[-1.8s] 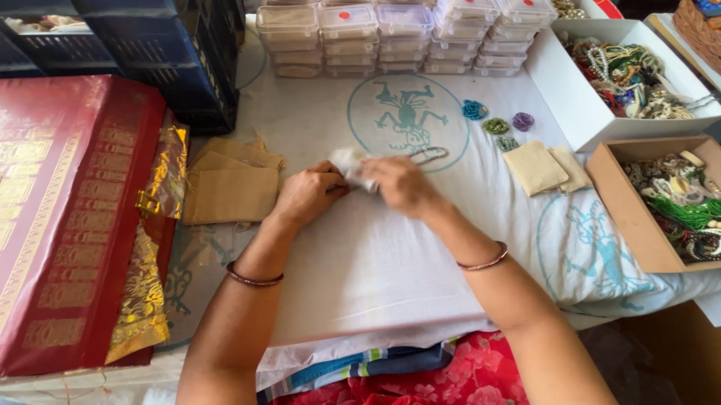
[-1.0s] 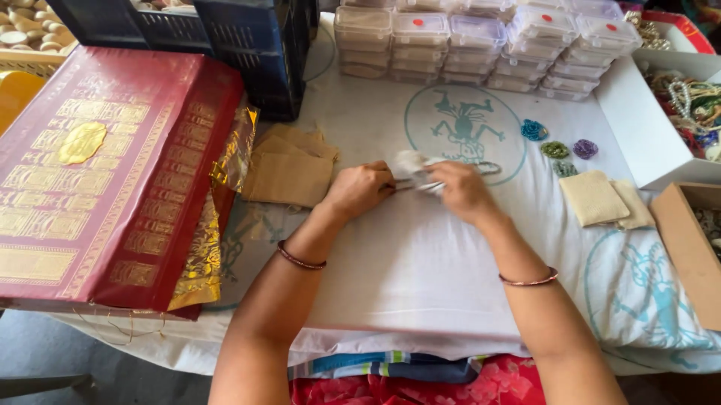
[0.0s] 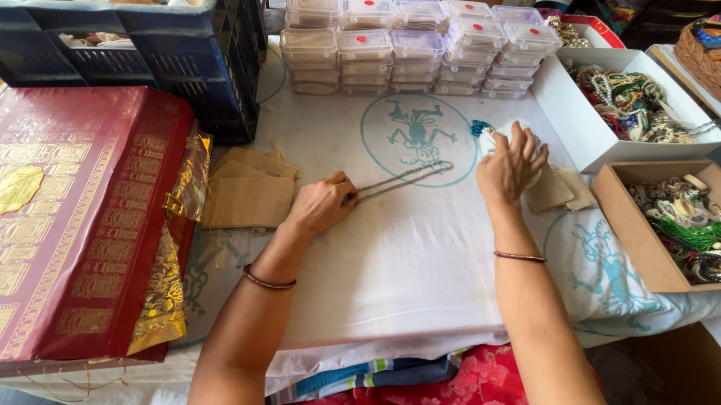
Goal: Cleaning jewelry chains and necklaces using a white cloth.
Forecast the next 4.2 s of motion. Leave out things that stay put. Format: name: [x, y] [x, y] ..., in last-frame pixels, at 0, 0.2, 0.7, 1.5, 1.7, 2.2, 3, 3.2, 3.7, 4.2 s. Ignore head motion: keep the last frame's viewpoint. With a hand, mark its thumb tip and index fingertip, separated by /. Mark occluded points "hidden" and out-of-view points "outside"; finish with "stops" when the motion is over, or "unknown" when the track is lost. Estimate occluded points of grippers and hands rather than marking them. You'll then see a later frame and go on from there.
white cleaning cloth: [496, 137] [516, 160] [516, 160] [472, 152] [480, 147] [408, 154] [436, 152] [431, 161] [411, 166] [364, 173]
thin dark chain necklace: [403, 179] [400, 178] [393, 180] [380, 183] [393, 177] [381, 180] [395, 178] [392, 179] [386, 181] [409, 174]
left hand: [352, 198]/[351, 196] [354, 195]/[348, 193] [339, 176]/[335, 165] [344, 193]/[340, 189] [340, 197]/[341, 189] [345, 193]/[341, 193] [349, 193]/[347, 194] [348, 195]/[354, 185] [354, 198]/[355, 195] [355, 202]/[353, 197]
right hand: [492, 152]/[485, 144] [455, 164]/[449, 150] [441, 174]/[441, 168] [416, 175]/[414, 158] [455, 172]/[454, 160] [411, 175]/[414, 162] [434, 167]/[435, 158] [435, 163]/[444, 148] [410, 172]/[411, 163] [374, 197]/[366, 181]

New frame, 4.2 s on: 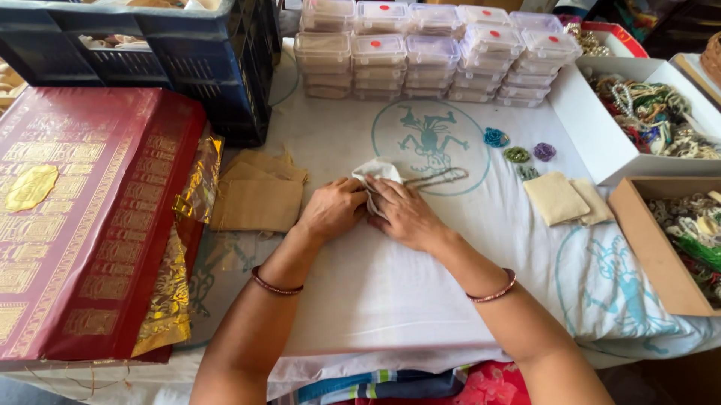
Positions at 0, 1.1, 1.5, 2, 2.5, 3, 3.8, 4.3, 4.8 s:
white cleaning cloth: [376, 178] [452, 158] [366, 182] [450, 149] [403, 174] [421, 152] [382, 167] [386, 188] [386, 178]
thin dark chain necklace: [421, 180] [414, 186] [433, 180] [412, 187] [397, 191] [403, 191] [442, 182] [365, 199] [371, 199]
left hand: [366, 207]/[364, 201] [367, 202]/[364, 201] [365, 207]/[362, 204] [368, 206]/[363, 205] [368, 205]/[365, 204] [369, 205]/[365, 203] [366, 199]/[368, 193] [368, 188]/[364, 184] [375, 196]/[372, 179]
right hand: [385, 202]/[377, 186] [455, 179]/[448, 169] [383, 194]/[378, 188] [465, 169]/[458, 161] [403, 195]/[407, 188] [425, 169]/[427, 156] [404, 178]/[398, 163] [393, 199]/[386, 180] [401, 182]/[394, 174]

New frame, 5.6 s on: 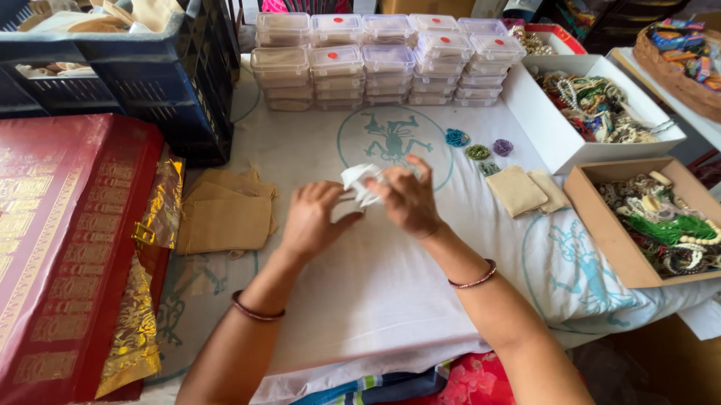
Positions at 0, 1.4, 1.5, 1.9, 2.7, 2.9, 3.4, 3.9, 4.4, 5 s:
white cleaning cloth: [363, 182] [409, 151] [381, 166] [358, 182] [444, 145] [388, 142] [434, 152] [399, 169] [354, 174] [371, 161]
thin dark chain necklace: [347, 196] [368, 177] [360, 190] [354, 208] [393, 187] [383, 190] [395, 189] [368, 193] [410, 183] [370, 197]
left hand: [355, 213]/[346, 186] [334, 186]/[330, 177] [348, 195]/[338, 177] [370, 218]/[358, 200] [323, 200]/[324, 187] [361, 216]/[366, 191] [342, 211]/[351, 206] [342, 207]/[341, 205] [336, 205]/[338, 204] [345, 205]/[343, 204]
right hand: [381, 182]/[373, 176] [432, 153]/[421, 145] [403, 167]/[395, 158] [376, 181]/[367, 177] [447, 157]/[447, 137] [413, 159]/[399, 140] [445, 172]/[430, 162] [404, 180]/[407, 160] [373, 197]/[357, 179] [396, 171]/[389, 163]

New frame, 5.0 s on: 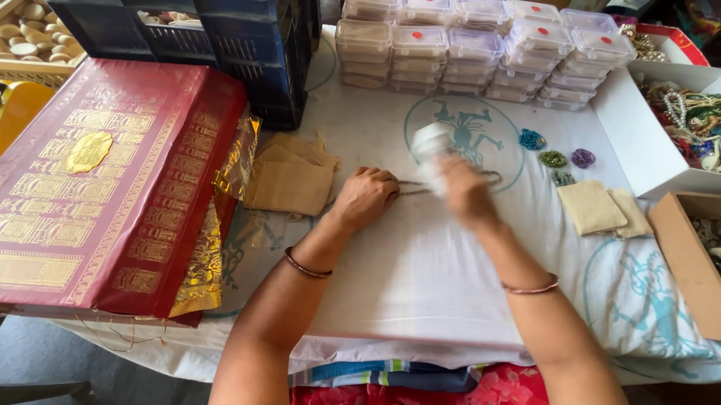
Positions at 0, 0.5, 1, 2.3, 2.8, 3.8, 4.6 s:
white cleaning cloth: [431, 151] [472, 154] [405, 166] [400, 163] [483, 133] [496, 170] [496, 170]
thin dark chain necklace: [426, 187] [438, 181] [465, 169] [472, 172] [449, 179] [442, 187] [442, 187]
left hand: [397, 191]/[395, 190] [395, 193]/[390, 192] [390, 197]/[390, 198] [391, 198]/[389, 193] [395, 197]/[390, 193] [343, 113]/[347, 132] [342, 116]/[344, 138]
right hand: [454, 165]/[448, 156] [484, 174]/[468, 161] [417, 200]/[411, 174] [412, 190]/[402, 171] [481, 160]/[482, 145] [349, 274]/[353, 251] [372, 287]/[379, 273]

